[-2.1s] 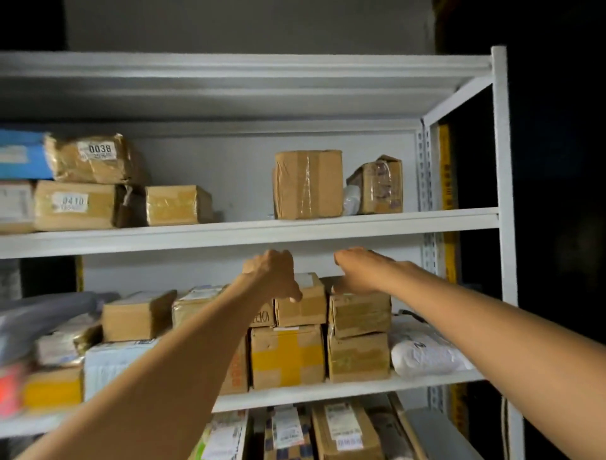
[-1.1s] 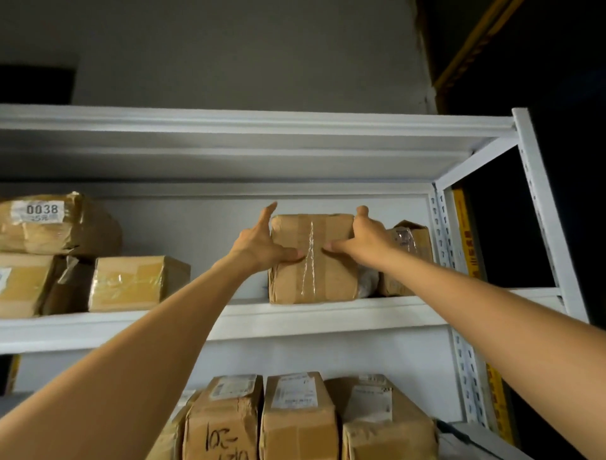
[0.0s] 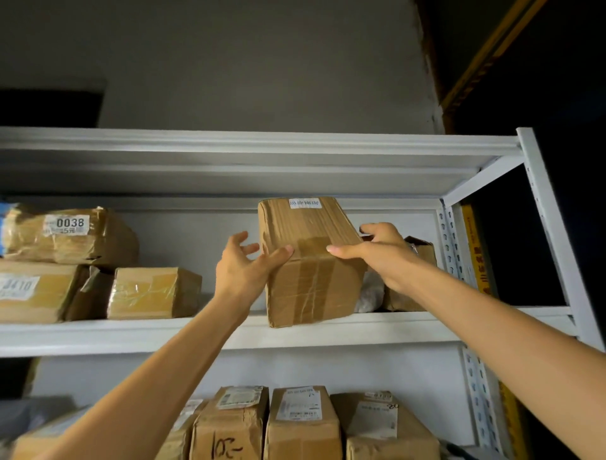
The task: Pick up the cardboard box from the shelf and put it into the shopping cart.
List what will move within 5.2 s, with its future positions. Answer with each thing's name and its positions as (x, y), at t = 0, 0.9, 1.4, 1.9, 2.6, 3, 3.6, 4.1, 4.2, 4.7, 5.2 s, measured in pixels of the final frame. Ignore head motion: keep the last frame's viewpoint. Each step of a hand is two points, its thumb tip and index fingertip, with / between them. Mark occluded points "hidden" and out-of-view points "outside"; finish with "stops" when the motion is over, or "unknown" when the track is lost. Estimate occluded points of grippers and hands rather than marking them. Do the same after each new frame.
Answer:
plain cardboard box with small white label: (312, 260) (393, 205) hidden hidden hidden hidden hidden hidden hidden hidden hidden
left hand: (291, 244)/(249, 228) (377, 264)/(332, 203) unknown
right hand: (325, 251)/(349, 233) (419, 274)/(445, 188) unknown

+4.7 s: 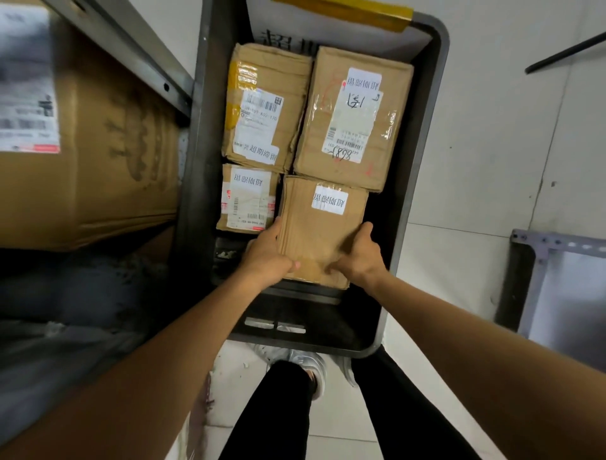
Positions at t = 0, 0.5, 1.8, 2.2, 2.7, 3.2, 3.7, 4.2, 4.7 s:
plain cardboard box with small white label: (320, 230) (332, 255) hidden hidden hidden hidden hidden hidden hidden
left hand: (300, 266)/(281, 213) (352, 191)/(330, 149) unknown
right hand: (322, 266)/(351, 232) (350, 222)/(349, 138) unknown

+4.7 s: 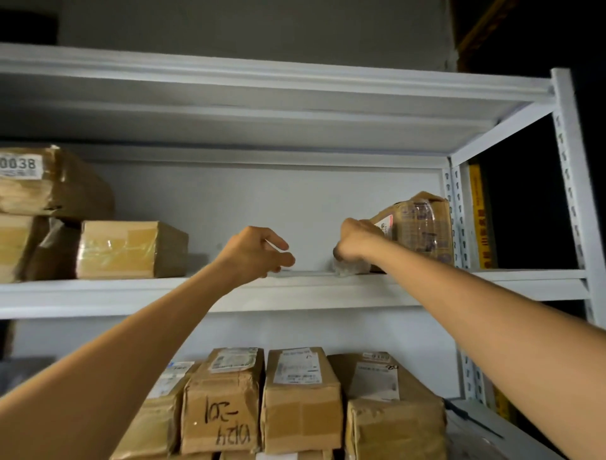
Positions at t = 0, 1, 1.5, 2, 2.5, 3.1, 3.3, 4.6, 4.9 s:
small white bubble-wrap parcel: (349, 264) (286, 209) (277, 209) (318, 199) (275, 205) (251, 230) (250, 259) (244, 258) (244, 258)
left hand: (293, 258)/(288, 251) (297, 212)/(287, 220) (287, 229)/(274, 213) (278, 191)/(282, 180) (254, 208)/(258, 211) (245, 242)/(237, 213) (245, 256)/(239, 240) (344, 265)/(342, 237) (368, 285)/(364, 259)
right hand: (344, 254)/(347, 246) (301, 235)/(312, 236) (282, 236)/(304, 203) (377, 226)/(353, 237) (274, 222)/(288, 181) (243, 222)/(269, 214) (238, 242)/(252, 245) (395, 279)/(405, 265) (442, 257)/(455, 243)

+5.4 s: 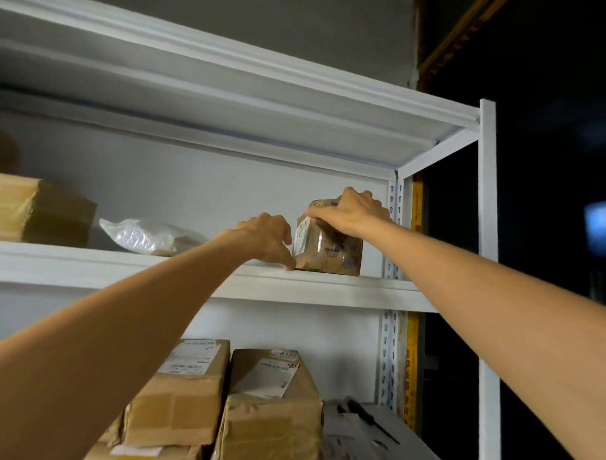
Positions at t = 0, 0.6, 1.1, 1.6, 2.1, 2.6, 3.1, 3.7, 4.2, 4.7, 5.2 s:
taped cardboard box with handwritten shipping label: (329, 240) (331, 217) (338, 195) (358, 208) (518, 299) hidden hidden hidden hidden hidden hidden
left hand: (295, 267)/(290, 242) (331, 205)/(321, 224) (317, 229)/(306, 205) (330, 254)/(321, 218) (489, 408)/(459, 309) unknown
right hand: (306, 210)/(341, 200) (371, 196)/(377, 220) (345, 226)/(356, 213) (370, 256)/(376, 231) (598, 416)/outside unknown

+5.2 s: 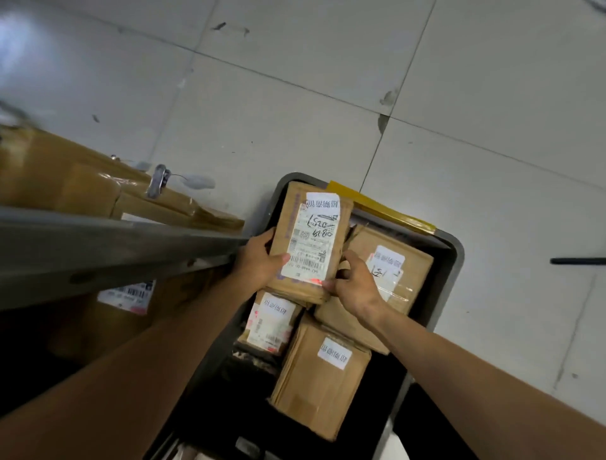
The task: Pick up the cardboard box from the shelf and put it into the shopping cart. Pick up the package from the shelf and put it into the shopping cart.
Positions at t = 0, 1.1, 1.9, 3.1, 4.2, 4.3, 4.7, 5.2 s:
taped cardboard box with handwritten shipping label: (310, 243) (302, 253) stops

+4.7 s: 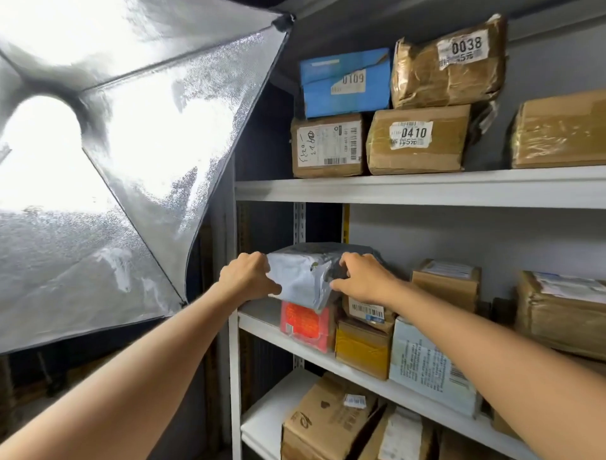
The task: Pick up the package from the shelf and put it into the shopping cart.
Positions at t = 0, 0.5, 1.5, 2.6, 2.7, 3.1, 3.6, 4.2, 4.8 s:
gray plastic mailer package: (311, 273) (305, 271) (291, 277) (411, 322) (471, 330) outside hidden hidden hidden
left hand: (280, 287)/(269, 266) (273, 245)/(263, 256) (273, 317)/(271, 288) (395, 454)/(370, 361) outside/(419, 371) outside unknown
right hand: (329, 282)/(338, 266) (315, 255)/(327, 268) (289, 321)/(322, 265) (431, 440)/(471, 328) outside/(539, 345) outside unknown

